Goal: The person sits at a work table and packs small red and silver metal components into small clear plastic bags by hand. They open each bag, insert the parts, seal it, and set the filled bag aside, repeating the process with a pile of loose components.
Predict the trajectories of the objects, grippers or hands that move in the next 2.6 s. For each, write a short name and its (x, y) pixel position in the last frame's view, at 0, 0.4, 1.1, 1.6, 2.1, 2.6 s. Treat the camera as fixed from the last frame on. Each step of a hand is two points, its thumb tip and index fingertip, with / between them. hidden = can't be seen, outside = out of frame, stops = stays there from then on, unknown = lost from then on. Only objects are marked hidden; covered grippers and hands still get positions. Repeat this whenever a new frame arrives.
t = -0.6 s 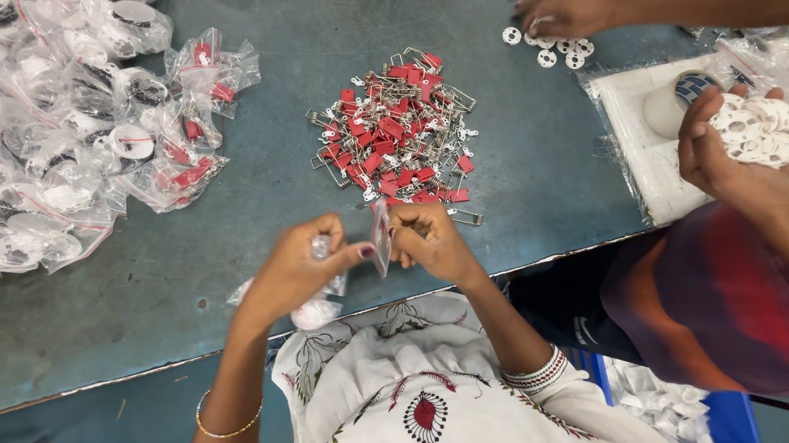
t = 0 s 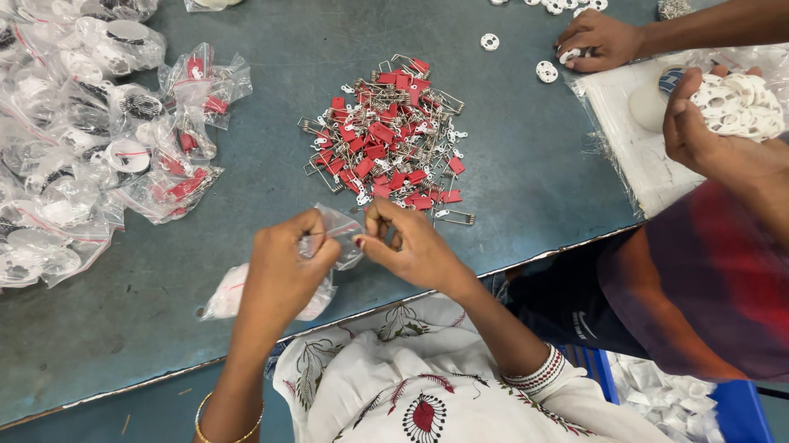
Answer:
small clear zip bag of red and silver clips: (341, 235) (352, 239) (352, 181) (387, 130) (424, 93) (425, 81)
crumpled bunch of empty clear plastic bags: (312, 255) (323, 253) (286, 200) (277, 202) (275, 243) (263, 258)
left hand: (333, 246)/(309, 252) (343, 235)/(319, 241) (309, 180)/(285, 195) (303, 176)/(277, 196) (301, 216)/(270, 237) (289, 229)/(265, 248)
right hand: (363, 245)/(378, 237) (373, 251)/(361, 209) (429, 169)/(399, 173) (435, 132)/(418, 129) (460, 66)/(457, 85) (448, 42)/(443, 33)

